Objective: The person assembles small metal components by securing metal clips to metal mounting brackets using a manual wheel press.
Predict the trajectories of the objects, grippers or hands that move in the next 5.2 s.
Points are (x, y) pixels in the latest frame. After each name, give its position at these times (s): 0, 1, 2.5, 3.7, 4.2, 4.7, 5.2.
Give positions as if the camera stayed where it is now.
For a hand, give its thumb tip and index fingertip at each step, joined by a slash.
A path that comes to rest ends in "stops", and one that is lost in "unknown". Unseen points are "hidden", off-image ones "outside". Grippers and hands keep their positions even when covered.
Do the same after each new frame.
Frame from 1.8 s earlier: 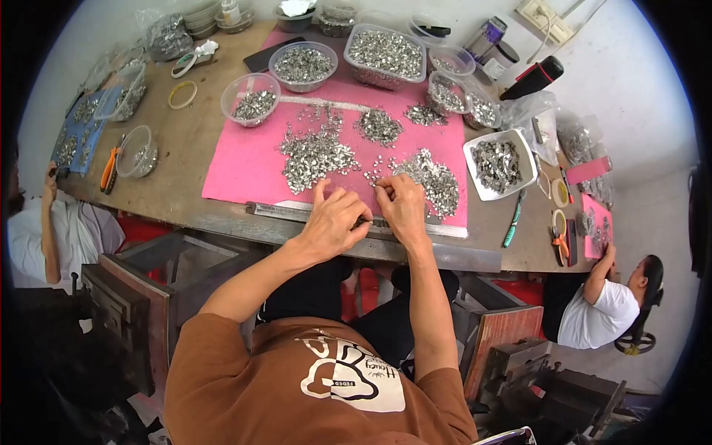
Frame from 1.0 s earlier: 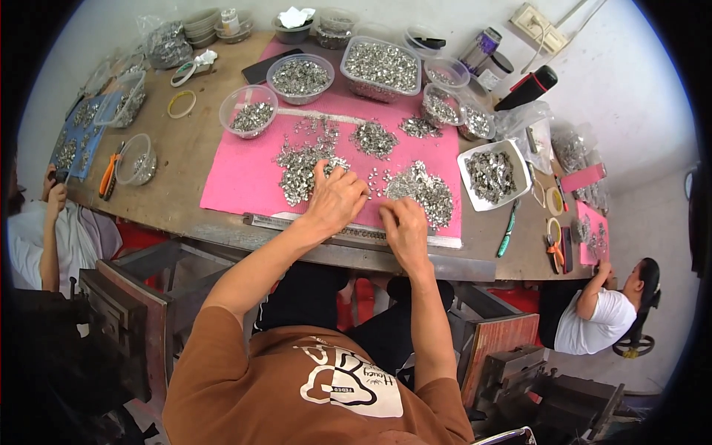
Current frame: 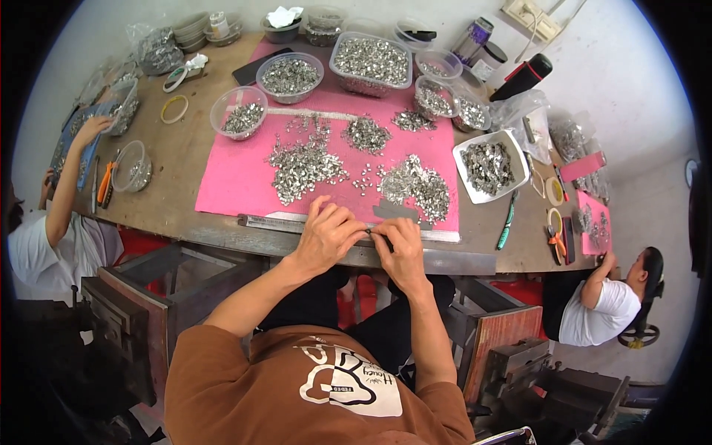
dark metal jig block: (366, 237) (366, 237) (366, 237) (389, 245) (383, 241) (362, 238) (362, 238)
long thin metal strip: (277, 224) (277, 224) (277, 224) (377, 236) (374, 235) (352, 234) (352, 234)
left hand: (362, 235)/(361, 226) (349, 185)/(350, 180) (367, 229)/(366, 225) (367, 246)/(371, 227) (362, 244)/(363, 236) (369, 155)/(366, 153) (350, 206)/(347, 206)
right hand: (376, 235)/(378, 230) (379, 234)/(383, 231) (382, 230)/(386, 224) (406, 246)/(411, 232) (402, 243)/(401, 238) (382, 157)/(387, 155) (384, 216)/(389, 216)

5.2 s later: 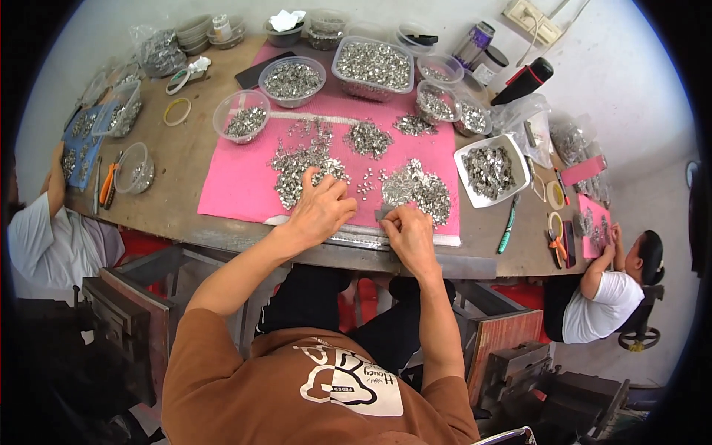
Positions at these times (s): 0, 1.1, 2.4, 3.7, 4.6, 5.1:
left hand: (352, 211)/(348, 210) (367, 241)/(366, 237) (359, 155)/(356, 151) (346, 215)/(346, 210) (350, 217)/(350, 215) (362, 237)/(361, 233)
right hand: (385, 221)/(390, 221) (379, 246)/(383, 243) (392, 245)/(389, 239) (388, 243)/(391, 239) (392, 246)/(391, 237) (397, 209)/(401, 207)

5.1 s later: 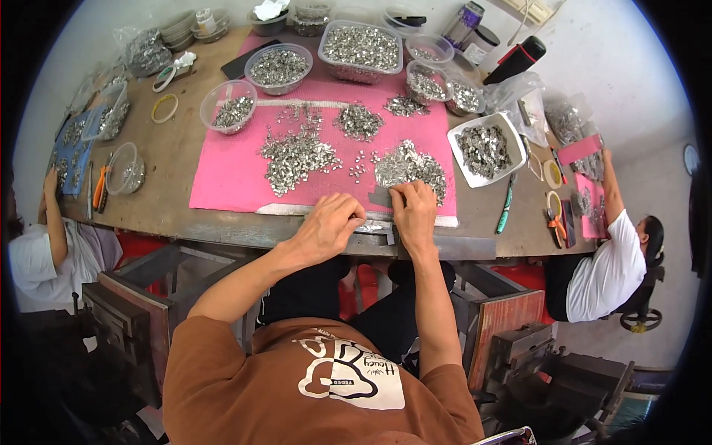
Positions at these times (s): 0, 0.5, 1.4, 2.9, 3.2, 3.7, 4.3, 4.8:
left hand: (357, 221)/(356, 216) (360, 226)/(360, 221) (365, 212)/(379, 191) (366, 201)/(367, 198) (355, 223)/(354, 220) (358, 223)/(357, 221) (361, 228)/(361, 222) (366, 231)/(365, 225)
right hand: (392, 191)/(396, 189) (392, 213)/(394, 212) (376, 231)/(375, 226) (397, 198)/(402, 198) (374, 226)/(379, 226) (372, 226)/(374, 224) (390, 223)/(391, 220) (381, 233)/(383, 227)

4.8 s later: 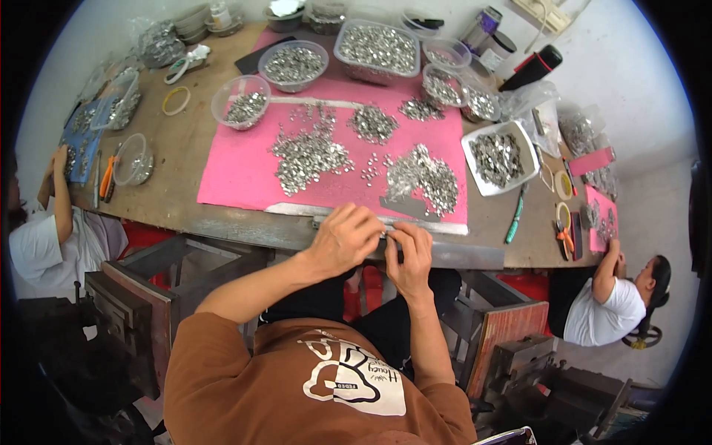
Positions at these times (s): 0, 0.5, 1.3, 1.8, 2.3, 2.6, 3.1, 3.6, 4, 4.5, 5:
left hand: (376, 235)/(375, 229) (374, 240)/(380, 230) (301, 151)/(305, 142) (345, 181)/(346, 176) (338, 180)/(340, 175) (326, 202)/(327, 198) (326, 199)/(326, 193) (327, 197)/(324, 191) (324, 193)/(323, 189) (331, 214)/(330, 211) (336, 224)/(333, 219)
right hand: (391, 238)/(393, 232) (397, 199)/(398, 194) (328, 132)/(329, 129) (362, 198)/(364, 193) (370, 201)/(370, 197) (376, 202)/(377, 199) (348, 226)/(350, 223) (357, 208)/(358, 202) (357, 199)/(361, 196) (360, 209)/(363, 205) (352, 225)/(355, 223)

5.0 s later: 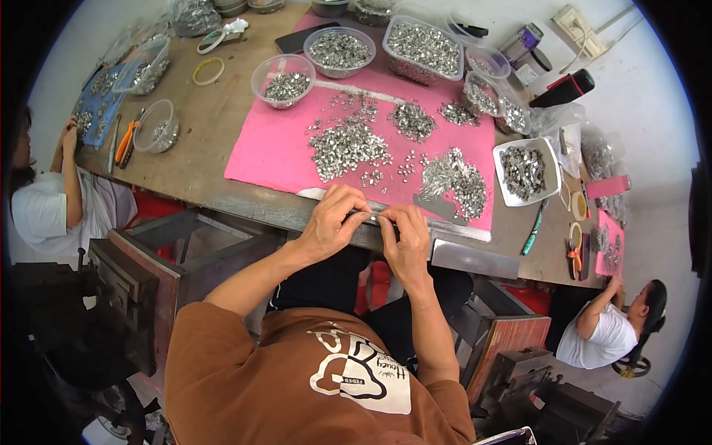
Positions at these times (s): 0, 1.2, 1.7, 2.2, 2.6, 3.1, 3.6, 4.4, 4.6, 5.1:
left hand: (365, 216)/(363, 211) (364, 186)/(365, 181) (375, 220)/(377, 214) (377, 222)/(377, 215) (376, 221)/(379, 215) (361, 180)/(357, 173) (365, 190)/(367, 186) (383, 222)/(383, 217) (383, 222)/(383, 216) (383, 228)/(385, 220)
right hand: (381, 219)/(385, 216) (384, 198)/(387, 195) (388, 222)/(393, 218) (389, 226)/(392, 221) (387, 182)/(386, 175) (389, 194)/(389, 189) (390, 193)/(388, 187) (398, 225)/(404, 220) stops

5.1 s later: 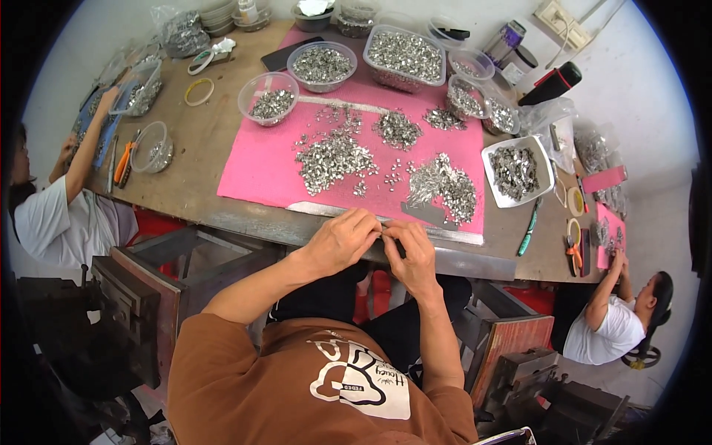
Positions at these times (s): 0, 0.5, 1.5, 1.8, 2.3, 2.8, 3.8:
dark metal jig block: (380, 235) (380, 235) (380, 235) (380, 235) (380, 235) (394, 234) (404, 241)
long thin metal strip: (366, 224) (366, 224) (366, 224) (366, 224) (366, 224) (391, 228) (375, 224)
left hand: (373, 236)/(373, 228) (373, 235)/(373, 228) (352, 197)/(354, 193) (356, 200)/(358, 195) (362, 208)/(362, 205) (380, 230)/(381, 226) (349, 231)/(350, 204)
right hand: (386, 237)/(390, 231) (387, 209)/(386, 203) (393, 206)/(396, 203) (394, 207)/(396, 204) (396, 232)/(398, 229) (410, 229)/(411, 223) (412, 255)/(422, 224)

